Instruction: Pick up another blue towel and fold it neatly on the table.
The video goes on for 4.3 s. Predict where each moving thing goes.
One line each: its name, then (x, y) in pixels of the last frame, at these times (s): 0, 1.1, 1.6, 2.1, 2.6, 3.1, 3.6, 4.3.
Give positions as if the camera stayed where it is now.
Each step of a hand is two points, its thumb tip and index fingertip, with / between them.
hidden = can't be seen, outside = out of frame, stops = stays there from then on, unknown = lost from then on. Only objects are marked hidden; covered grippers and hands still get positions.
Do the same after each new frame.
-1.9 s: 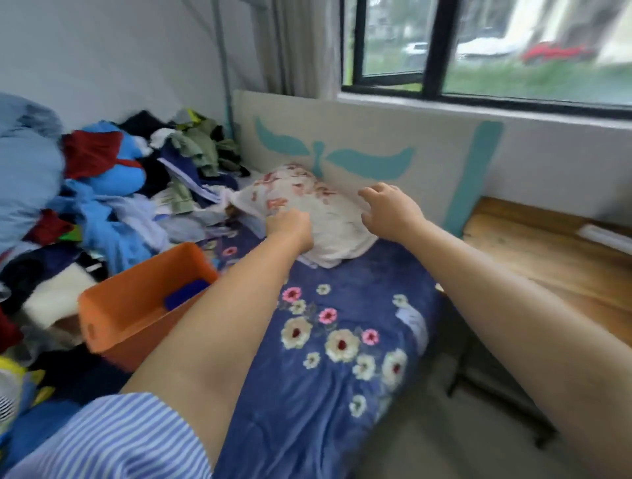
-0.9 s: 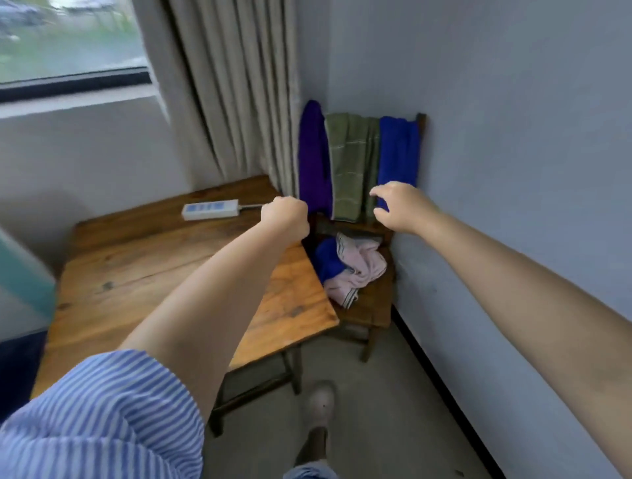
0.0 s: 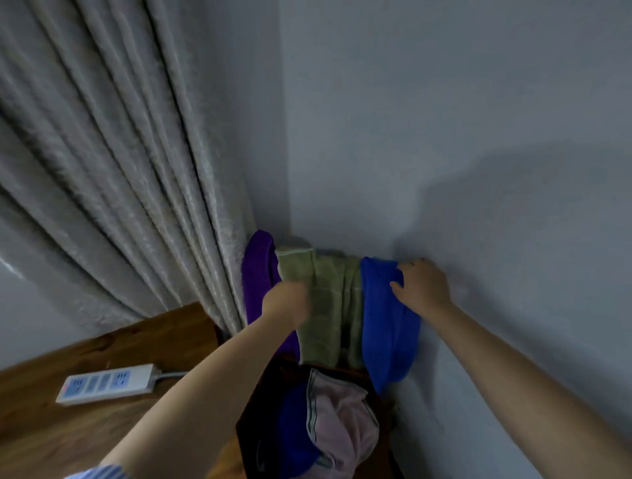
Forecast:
blue towel: (388, 318) (392, 317) (388, 303) (363, 204) outside outside outside outside
left hand: (302, 296)/(302, 292) (383, 276)/(365, 271) (377, 241)/(369, 241) (310, 102)/(309, 105) outside unknown
right hand: (394, 278)/(400, 282) (425, 295)/(424, 301) (431, 253)/(427, 263) (406, 97)/(395, 107) outside outside outside outside

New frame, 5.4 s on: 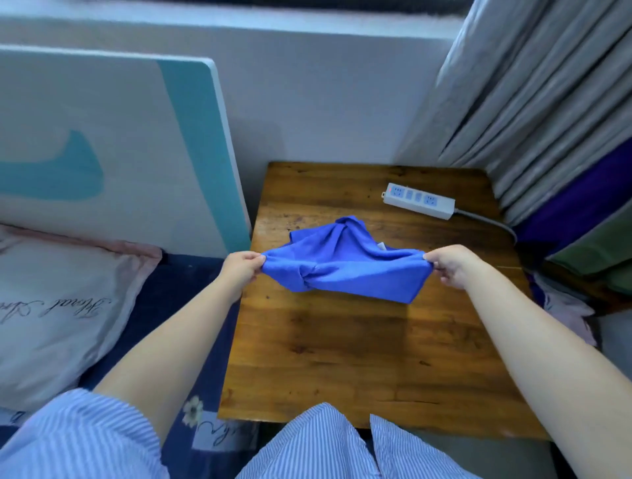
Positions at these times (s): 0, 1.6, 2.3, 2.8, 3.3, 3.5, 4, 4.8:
blue towel: (346, 263) (345, 308) (346, 295) (348, 288) (349, 292) (348, 306) (348, 312) (348, 307)
left hand: (263, 263)/(269, 265) (249, 365)/(242, 362) (282, 241)/(282, 244) (285, 224)/(283, 221) (290, 230)/(296, 231) (286, 250)/(290, 250) (291, 235)/(290, 242) (295, 233)/(298, 230)
right hand: (423, 265)/(423, 265) (422, 383)/(427, 385) (401, 235)/(399, 234) (398, 228)/(395, 229) (405, 245)/(411, 237) (420, 287)/(423, 278) (421, 261)/(419, 263) (413, 258)/(409, 255)

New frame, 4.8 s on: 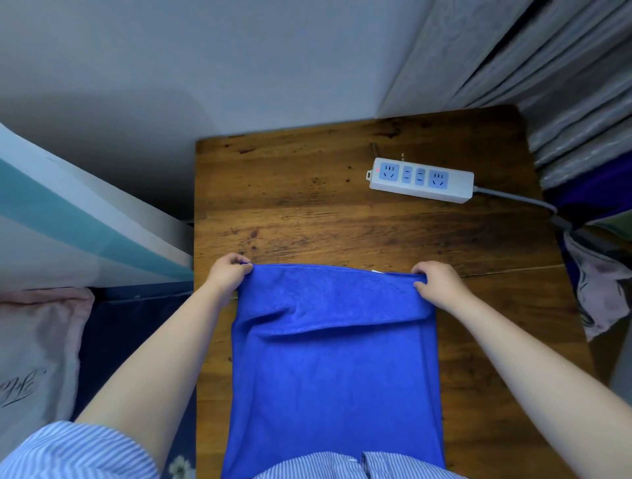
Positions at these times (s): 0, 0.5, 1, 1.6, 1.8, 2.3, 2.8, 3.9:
blue towel: (336, 363) (336, 365) (336, 366) (336, 365) (335, 317) (325, 235) (349, 422) (356, 440)
left hand: (249, 267)/(251, 267) (258, 282)/(254, 280) (265, 289)/(264, 293) (245, 262)/(249, 258) (230, 222)/(237, 221) outside/(46, 94) outside/(4, 114) (138, 229)/(149, 246)
right hand: (417, 279)/(410, 270) (420, 281)/(415, 282) (423, 284)/(421, 286) (435, 278)/(422, 268) (438, 226)/(431, 227) outside/(598, 13) outside (531, 171)/(593, 199)

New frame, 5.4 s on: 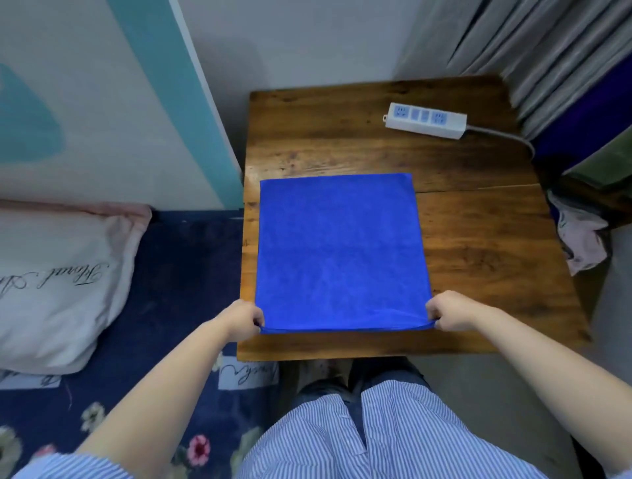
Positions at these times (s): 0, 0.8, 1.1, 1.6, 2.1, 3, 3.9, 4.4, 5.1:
blue towel: (341, 253) (344, 231) (343, 221) (341, 223) (343, 218) (340, 222) (340, 222) (354, 228) (366, 226)
left hand: (254, 326)/(257, 332) (261, 221)/(265, 220) (263, 184)/(270, 184) (264, 179)/(261, 187) (280, 194)/(267, 180) (283, 238)/(263, 218) (378, 189)/(371, 185) (391, 183)/(394, 187) (402, 168)/(412, 168)
right hand: (440, 320)/(437, 325) (434, 225)/(436, 219) (423, 183)/(422, 178) (412, 174)/(414, 176) (403, 184)/(413, 171) (413, 230)/(431, 219) (411, 246)/(415, 248) (418, 240)/(417, 240) (441, 230)/(443, 222)

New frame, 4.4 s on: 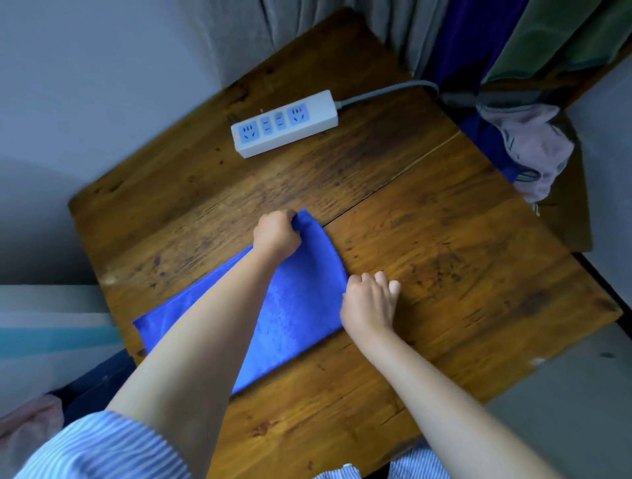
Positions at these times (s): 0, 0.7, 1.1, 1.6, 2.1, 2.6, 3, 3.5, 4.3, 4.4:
blue towel: (276, 301) (286, 299) (259, 301) (253, 315) (248, 325) (248, 324) (253, 319) (245, 321) (210, 440) outside
left hand: (284, 231)/(291, 231) (284, 212)/(298, 197) (212, 225)/(221, 219) (151, 345)/(169, 338) (175, 370)/(179, 347) (222, 354)/(202, 314) (257, 373)/(234, 365) (282, 386)/(259, 368) outside outside
right hand: (351, 289)/(352, 284) (370, 270)/(368, 254) (324, 281)/(323, 278) (268, 409)/(258, 412) (275, 395)/(257, 388) (284, 351)/(290, 324) (222, 307)/(207, 277) (318, 336)/(302, 337) (215, 468)/(226, 437) outside

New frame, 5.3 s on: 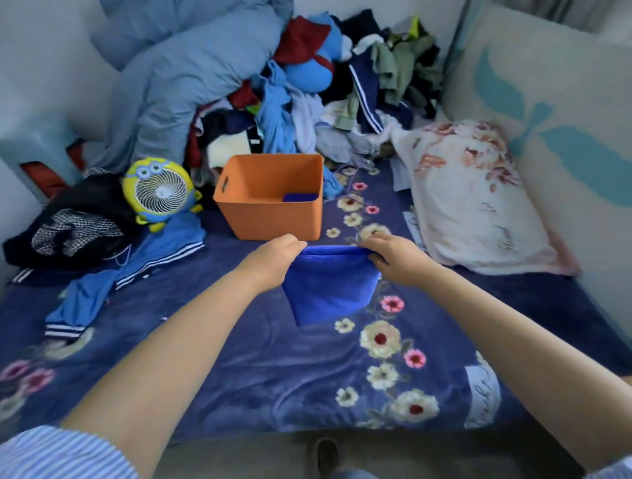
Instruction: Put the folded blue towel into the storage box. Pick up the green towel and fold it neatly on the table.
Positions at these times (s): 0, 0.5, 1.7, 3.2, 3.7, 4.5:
blue towel: (330, 281) (283, 185) (255, 207) (263, 212) (263, 212) hidden
left hand: (286, 259)/(302, 245) (248, 172)/(253, 173) (239, 212)/(243, 215) (237, 178)/(240, 179) (244, 144)/(245, 142) (585, 303)/(588, 276)
right hand: (375, 255)/(360, 245) (311, 165)/(301, 163) (269, 220)/(269, 223) (263, 177)/(265, 175) (278, 125)/(283, 122) outside

